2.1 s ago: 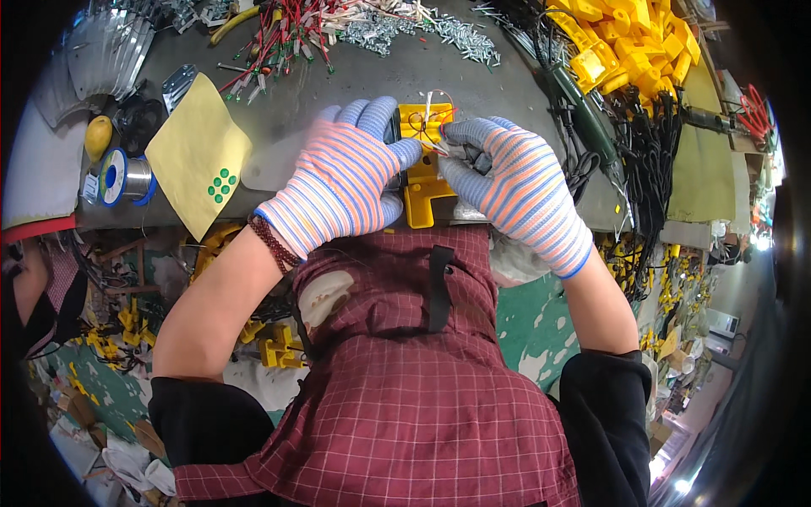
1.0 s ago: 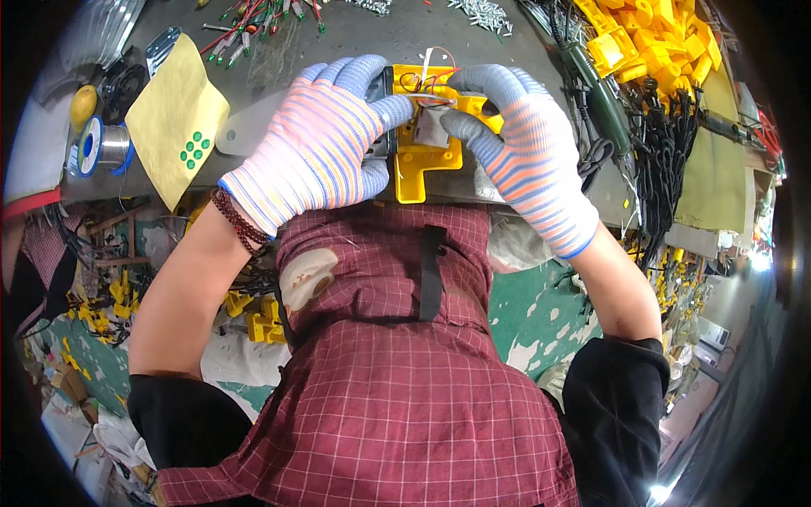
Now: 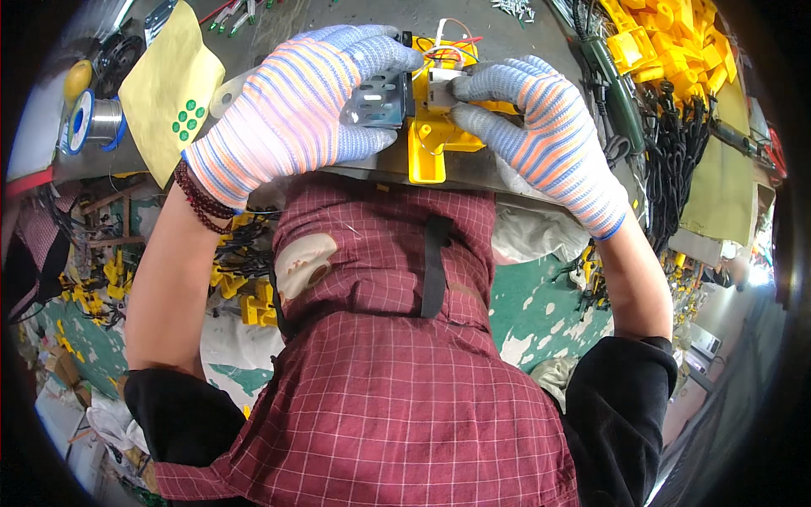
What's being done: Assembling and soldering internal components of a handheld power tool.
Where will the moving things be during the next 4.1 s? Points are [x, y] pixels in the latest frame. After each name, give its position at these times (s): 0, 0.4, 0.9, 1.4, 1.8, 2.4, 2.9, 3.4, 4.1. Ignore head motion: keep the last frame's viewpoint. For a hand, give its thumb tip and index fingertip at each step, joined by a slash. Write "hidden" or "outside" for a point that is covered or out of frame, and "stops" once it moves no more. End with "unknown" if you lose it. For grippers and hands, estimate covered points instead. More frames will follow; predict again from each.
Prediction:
yellow tool body with metal plate: [437, 112] [434, 103] [445, 121] [450, 101] [576, 108] [343, 105] [339, 109] [333, 115] [327, 107]
black bundled power cord: [615, 150] [615, 150] [615, 150] [543, 136] [571, 91] [607, 157] stops
left hand: [376, 129]/[414, 59] [380, 132]/[410, 54] [412, 129]/[454, 93] [404, 121]/[447, 81] [576, 176]/[554, 64] [310, 118]/[324, 95] [304, 121]/[317, 103] [291, 131]/[294, 110] [300, 121]/[297, 97]
right hand: [462, 112]/[461, 93] [471, 162]/[460, 88] [477, 143]/[477, 94] [548, 157]/[559, 135] [563, 124]/[569, 112] [438, 16]/outside [423, 12]/[415, 2] [430, 7]/[420, 3] [467, 50]/[454, 32]

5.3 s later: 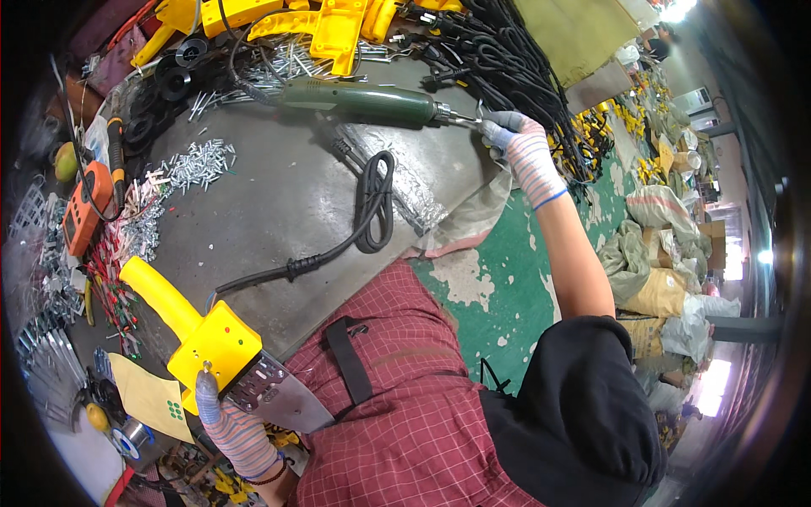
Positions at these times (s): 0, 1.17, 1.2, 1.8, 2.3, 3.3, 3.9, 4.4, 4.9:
yellow tool body with metal plate: [215, 350] [213, 350] [212, 351] [213, 346] [204, 353] [227, 323] [215, 310] stops
green electric screwdriver: [365, 103] [365, 103] [365, 103] [361, 66] [150, 465] [143, 484] [165, 391] [286, 339] [310, 346]
left hand: [200, 380]/[206, 349] [199, 381]/[201, 351] [198, 382]/[201, 352] [214, 363]/[215, 341] [213, 364]/[214, 340] [234, 331]/[231, 303] [145, 270]/[137, 261] [151, 251]/[145, 240] [120, 262]/[114, 254]
right hand: [483, 126]/[485, 123] [485, 116]/[480, 114] [485, 114]/[480, 112] [384, 93]/[376, 44] [172, 484]/[147, 413] outside/[135, 442] [204, 418]/[140, 266] [353, 358]/[262, 108] [385, 366]/[272, 115]

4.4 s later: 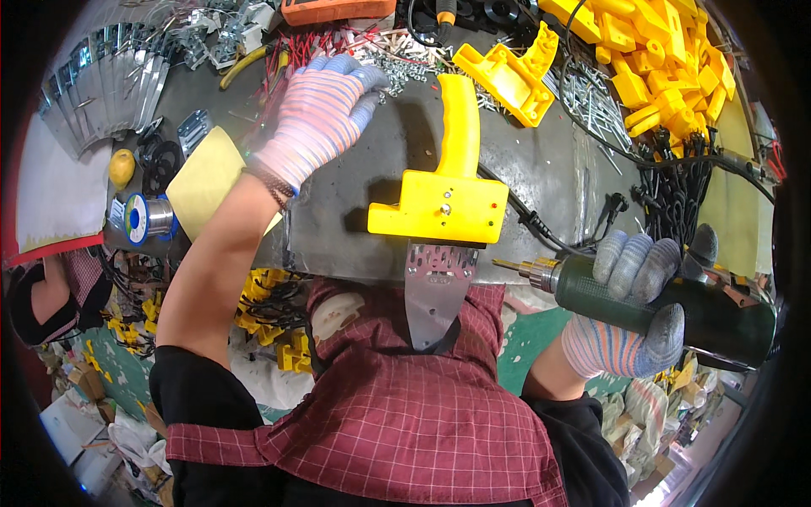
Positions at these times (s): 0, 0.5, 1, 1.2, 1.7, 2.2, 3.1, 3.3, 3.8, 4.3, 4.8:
yellow tool body with metal plate: [451, 208] [451, 208] [451, 208] [451, 208] [451, 208] [455, 206] [477, 189] [450, 219] [431, 225] [415, 218] [415, 222]
green electric screwdriver: [653, 304] [652, 315] [636, 318] [630, 317] [617, 347] [599, 324] [699, 239] [661, 199] [640, 202] stops
black bundled power cord: [558, 241] [558, 241] [558, 241] [558, 241] [558, 241] [558, 241] [558, 241] [558, 241] [535, 211] [558, 223] [545, 217]
left hand: [370, 93]/[372, 80] [363, 72]/[360, 59] [426, 255]/[436, 240] [425, 257]/[436, 242] [434, 261]/[454, 253] [409, 216]/[378, 201] [427, 219]/[382, 158] [408, 269]/[426, 264] [386, 267]/[373, 184] [385, 284]/[382, 204] [385, 275]/[407, 256]
right hand: [673, 332]/[704, 211] [678, 342]/[709, 223] [695, 399]/[686, 331] [674, 386]/[648, 309] [648, 418]/[665, 287] [588, 402]/[641, 291] [742, 247]/[721, 201] [654, 211]/[669, 190] [549, 230]/[547, 201] [548, 235]/[555, 217] [530, 231]/[535, 218]

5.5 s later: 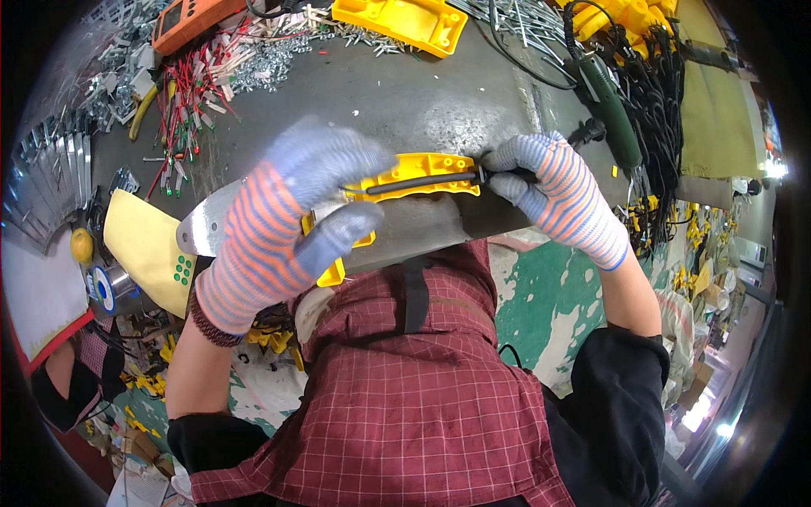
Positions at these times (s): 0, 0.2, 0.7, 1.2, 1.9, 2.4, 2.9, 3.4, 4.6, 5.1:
yellow tool body with metal plate: [355, 209] [354, 219] [374, 181] [325, 176] [327, 204] [338, 202] [339, 193] [344, 197] [328, 204] [337, 202]
yellow housing cover half: [403, 20] [403, 20] [403, 20] [403, 20] [403, 20] [403, 20] [403, 20] [403, 20] [591, 125] [561, 130]
black bundled power cord: [484, 175] [482, 172] [478, 163] [482, 159] [558, 141] [575, 120] [560, 134] [545, 149] hidden hidden
left hand: [361, 214]/[371, 156] [364, 214]/[371, 186] [369, 200]/[378, 174] [402, 227]/[413, 181] [440, 227]/[433, 190] [451, 222]/[439, 184] [449, 212]/[439, 177] [474, 207]/[455, 169] [440, 220]/[448, 177] [445, 226]/[455, 184]
right hand: [495, 183]/[493, 163] [491, 184]/[486, 160] [486, 178]/[482, 162] [490, 180]/[477, 161] [398, 115]/[401, 102] [396, 178]/[386, 142] [394, 170]/[403, 130] [380, 216]/[358, 181] [516, 108]/[509, 126] [466, 113]/[473, 116]

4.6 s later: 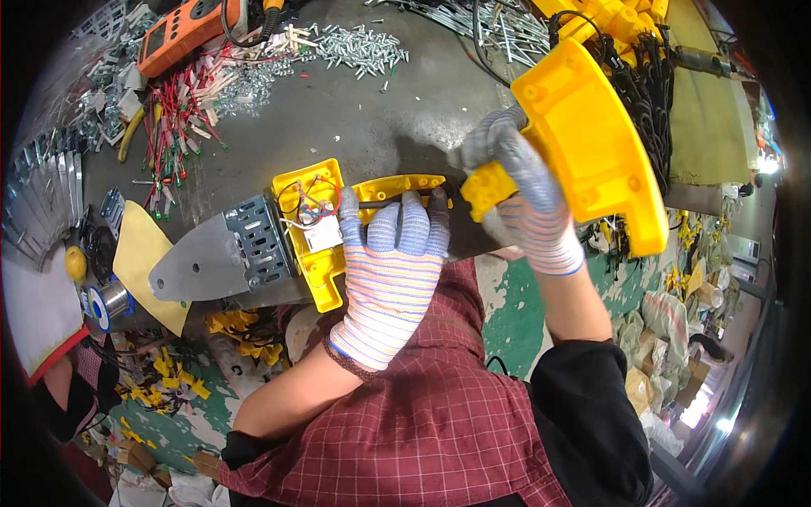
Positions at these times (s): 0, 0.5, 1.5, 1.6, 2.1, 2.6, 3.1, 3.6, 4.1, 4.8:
yellow tool body with metal plate: [314, 226] [324, 223] [286, 217] [302, 204] [302, 226] [292, 220] [290, 195] [296, 210] [293, 228] [293, 237]
yellow housing cover half: [577, 146] [545, 153] [389, 203] [369, 198] [333, 215] [322, 207] [320, 188] [331, 200] [328, 224] [328, 224]
left hand: [425, 240]/[433, 198] [430, 246]/[439, 205] [373, 255]/[367, 202] [359, 267]/[360, 215] [319, 300]/[311, 297] [328, 288]/[322, 276] [329, 276]/[330, 262] [355, 277]/[351, 279] [333, 298]/[312, 268] [355, 73]/[353, 61]
right hand: [500, 131]/[493, 148] [450, 136]/[457, 138] [366, 200]/[388, 154] [366, 197]/[388, 142] [388, 222]/[375, 168] [366, 169]/[378, 164] [389, 162]/[376, 145] [407, 148]/[397, 137] [411, 93]/[398, 81] [411, 84]/[406, 66]

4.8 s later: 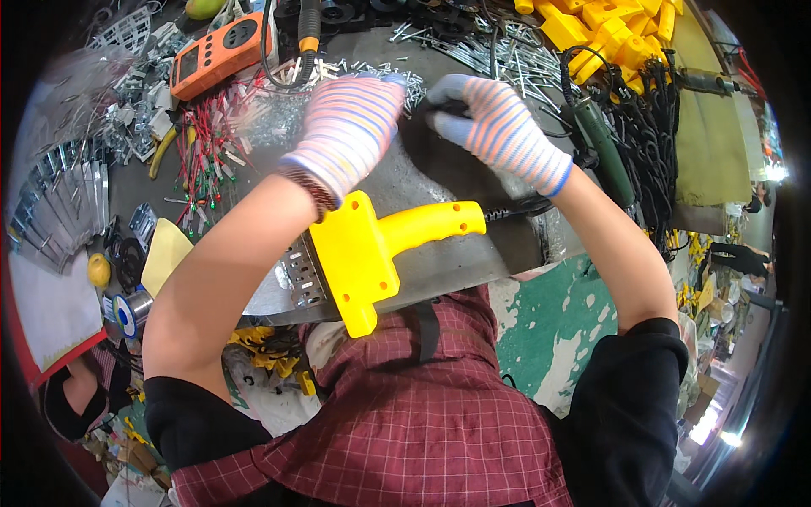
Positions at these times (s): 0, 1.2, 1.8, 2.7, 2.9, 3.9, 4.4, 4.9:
left hand: [382, 110]/[379, 98] [321, 224]/[322, 206] [318, 220]/[318, 202] [356, 107]/[359, 81] [355, 137]/[356, 122] [280, 200]/[280, 183] [309, 208]/[306, 197] [316, 186]/[316, 168]
right hand: [433, 124]/[429, 105] [363, 199]/[375, 181] [394, 293]/[364, 260] [402, 145]/[399, 124] [394, 286]/[396, 261] [387, 308]/[381, 288] [405, 117]/[405, 107] [442, 108]/[435, 90]

